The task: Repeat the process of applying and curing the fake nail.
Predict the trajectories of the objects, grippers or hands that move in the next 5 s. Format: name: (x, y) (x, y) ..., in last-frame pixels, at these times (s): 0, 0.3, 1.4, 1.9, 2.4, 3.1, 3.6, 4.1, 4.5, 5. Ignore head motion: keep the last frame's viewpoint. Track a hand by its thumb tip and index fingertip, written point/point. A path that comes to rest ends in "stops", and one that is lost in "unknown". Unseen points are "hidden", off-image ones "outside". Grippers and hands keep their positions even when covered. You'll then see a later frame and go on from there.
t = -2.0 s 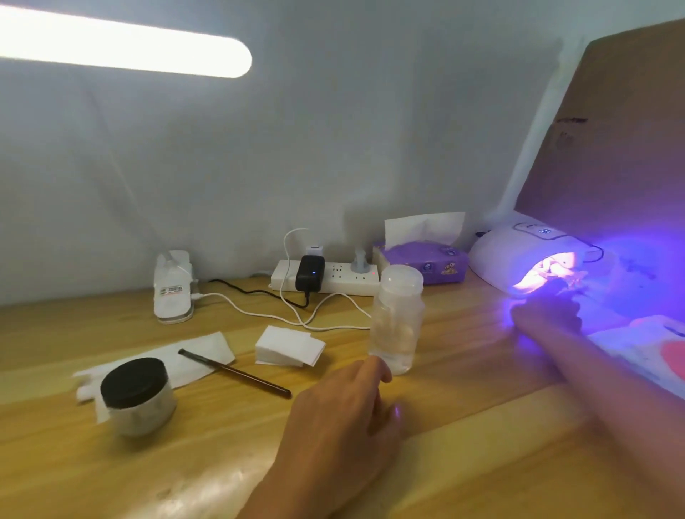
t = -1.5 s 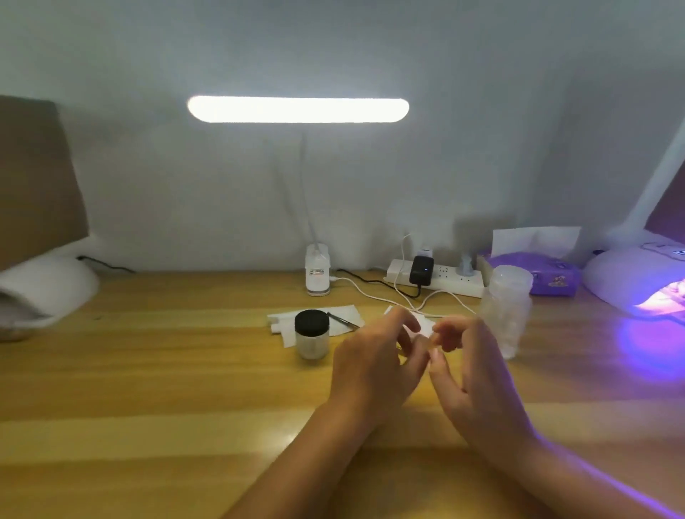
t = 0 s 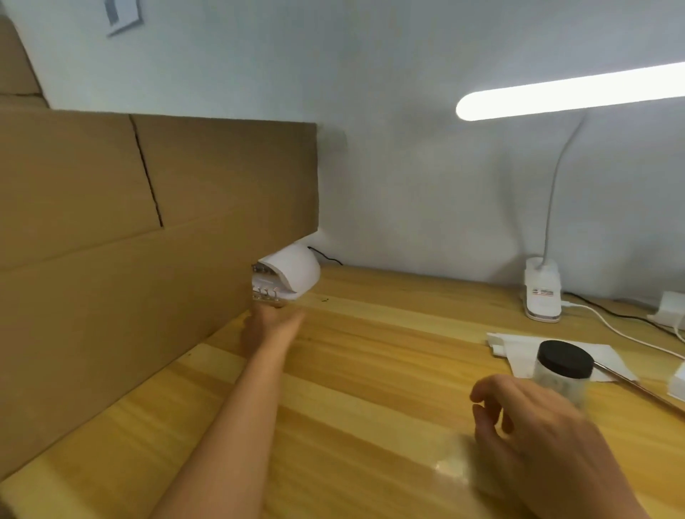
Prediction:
wooden stand with fake nails: (265, 301) (265, 301) (264, 292) (272, 331) (516, 469) (605, 448) (602, 441) (606, 445) stops
small translucent gel jar: (561, 384) (561, 384) (561, 384) (561, 384) (561, 384) (561, 384) (561, 384) (561, 384) (556, 380) (536, 358)
black jar lid: (565, 358) (565, 358) (565, 358) (565, 358) (565, 358) (565, 358) (565, 358) (565, 358) (561, 354) (545, 335)
brown nail brush: (642, 390) (642, 390) (642, 390) (642, 390) (642, 390) (642, 390) (642, 390) (653, 397) (667, 378) outside
fake nail on metal peg: hidden hidden hidden hidden (458, 434) (550, 416) (549, 411) stops
left hand: (303, 308)/(279, 312) (301, 302)/(278, 312) (286, 290)/(259, 301) (285, 337)/(263, 360) (464, 466)/(451, 435) (552, 435)/(539, 405) (543, 422)/(537, 398) (539, 385)/(530, 349) (557, 386)/(548, 342) (556, 362)/(532, 332)
right hand: (475, 435)/(474, 414) (469, 437)/(469, 429) (455, 417)/(459, 412) (466, 417)/(474, 419) (634, 390)/(625, 394) outside/(655, 428) outside outside outside outside

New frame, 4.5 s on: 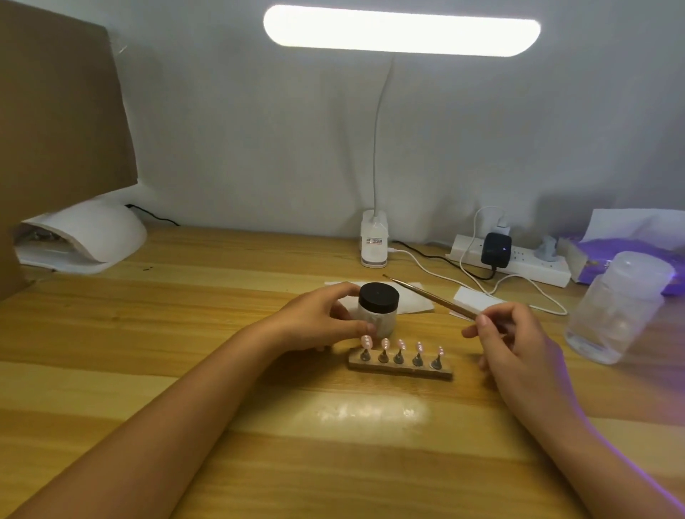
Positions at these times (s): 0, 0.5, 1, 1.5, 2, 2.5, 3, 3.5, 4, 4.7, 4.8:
small translucent gel jar: (377, 320) (360, 304) (414, 342) (431, 341) (347, 286) (369, 288) (388, 304) (398, 311) stops
black jar lid: (378, 296) (361, 281) (446, 335) (500, 326) (480, 353) (483, 362) stops
brown nail brush: (447, 304) (472, 287) (496, 266) (512, 267) (504, 298) (506, 294) (497, 355) (468, 343) (474, 341) (479, 343) (504, 338)
left hand: (374, 326)/(372, 287) (372, 305)/(356, 280) (446, 365)/(413, 312) (454, 365)/(424, 312) (363, 295)/(336, 275) (386, 307)/(358, 270) (403, 333)/(377, 280) (411, 342)/(394, 284) (414, 345)/(398, 286) (415, 343)/(397, 285) (412, 341)/(392, 284)
right hand: (479, 317)/(477, 318) (494, 307)/(515, 315) (461, 328)/(456, 304) (461, 332)/(466, 309) (485, 344)/(472, 299) (502, 313)/(498, 278) (476, 355)/(461, 329) (451, 354)/(441, 334) (458, 351)/(446, 330) (468, 347)/(452, 327) (491, 342)/(469, 321)

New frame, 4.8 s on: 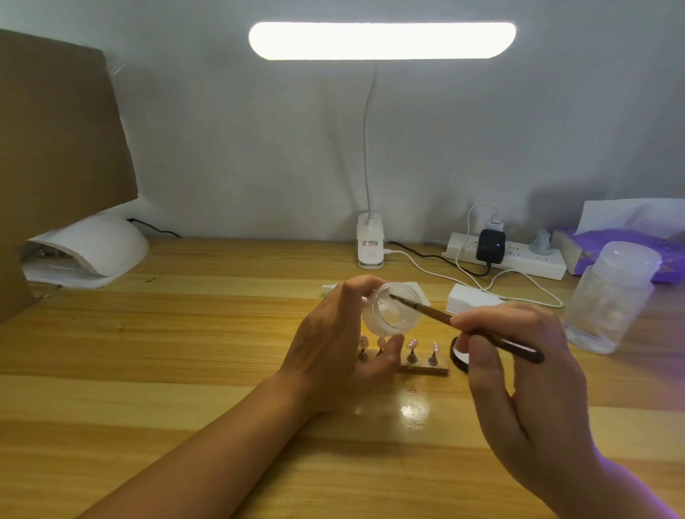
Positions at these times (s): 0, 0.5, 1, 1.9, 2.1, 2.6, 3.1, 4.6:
small translucent gel jar: (391, 309) (376, 297) (365, 291) (354, 303) stops
brown nail brush: (462, 325) (464, 308) (461, 312) (465, 292) (472, 291) (477, 299) (492, 315) (495, 345)
left hand: (406, 338)/(384, 283) (394, 318)/(365, 278) (383, 306)/(355, 277) (363, 308)/(345, 284) (362, 313)/(335, 282) (350, 364)/(354, 336) (381, 356)/(375, 340) (380, 346)/(377, 342)
right hand: (477, 334)/(456, 315) (484, 323)/(466, 299) (467, 327)/(455, 310) (495, 302)/(483, 291) (502, 297)/(489, 291) (500, 297)/(479, 294) (503, 296)/(502, 306) (453, 314)/(464, 328)

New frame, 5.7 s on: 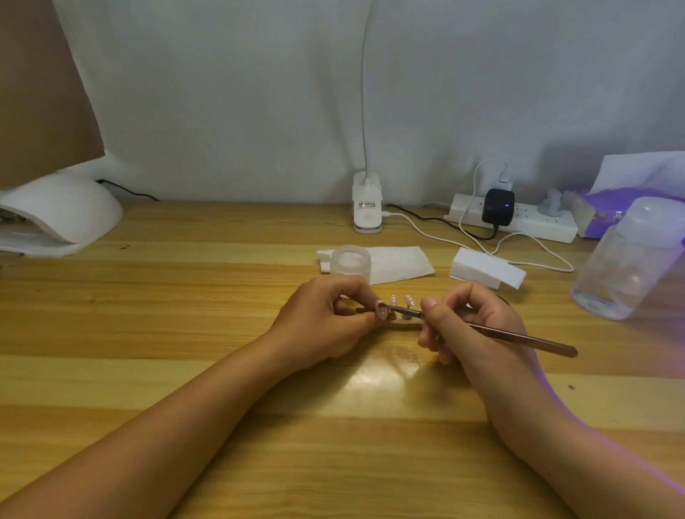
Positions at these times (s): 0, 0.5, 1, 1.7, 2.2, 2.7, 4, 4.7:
right hand: (427, 298)/(434, 313) (416, 306)/(434, 324) (416, 299)/(426, 315) (431, 300)/(437, 316) (421, 299)/(430, 316) (430, 298)/(442, 316) (414, 312)/(429, 317) (412, 315)/(435, 319)

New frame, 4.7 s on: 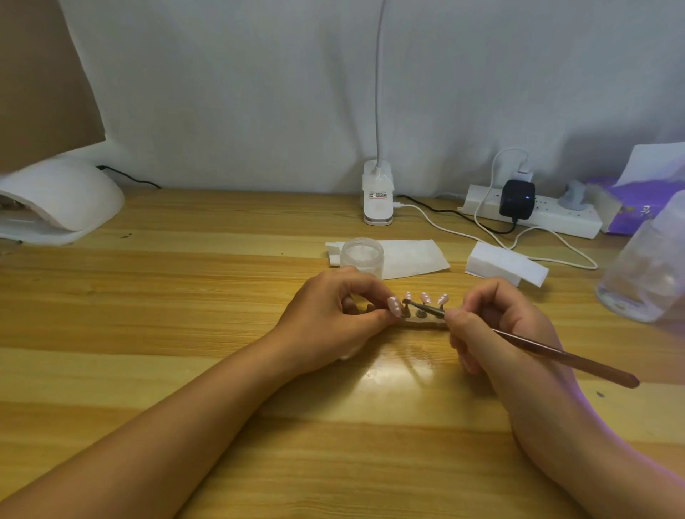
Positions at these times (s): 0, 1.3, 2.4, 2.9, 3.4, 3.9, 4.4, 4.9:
small translucent gel jar: (362, 257) (362, 257) (362, 257) (362, 264) (354, 259) (386, 271) (390, 272) (350, 266)
brown nail brush: (516, 341) (501, 341) (528, 335) (515, 334) (494, 326) (468, 336) (480, 338) (516, 348)
left hand: (399, 313)/(401, 309) (398, 306)/(400, 304) (384, 301)/(390, 299) (379, 289)/(349, 241) (370, 277)/(344, 242) (401, 303)/(362, 247) (409, 303)/(369, 250) (367, 279)/(337, 246)
right hand: (431, 313)/(457, 318) (433, 305)/(449, 315) (456, 297)/(474, 315) (454, 292)/(454, 302) (455, 307)/(444, 291) (436, 321)/(442, 311) (452, 321)/(448, 299) (446, 312)/(457, 307)

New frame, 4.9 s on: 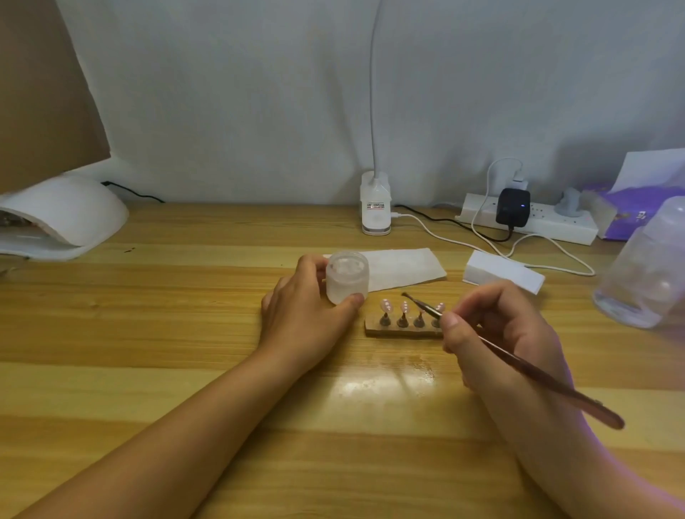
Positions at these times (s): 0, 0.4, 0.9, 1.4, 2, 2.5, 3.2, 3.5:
brown nail brush: (507, 357) (510, 347) (503, 352) (490, 357) (492, 355) (499, 357) (504, 365) (487, 353)
left hand: (364, 290)/(335, 258) (381, 317)/(373, 306) (394, 321)/(388, 317) (391, 323)/(384, 319) stops
right hand: (439, 322)/(449, 317) (447, 311)/(440, 312) (425, 322)/(434, 318) (417, 329)/(424, 323) (423, 325)/(425, 320) (420, 325)/(430, 325) (425, 340)/(428, 330) (423, 324)/(421, 319)

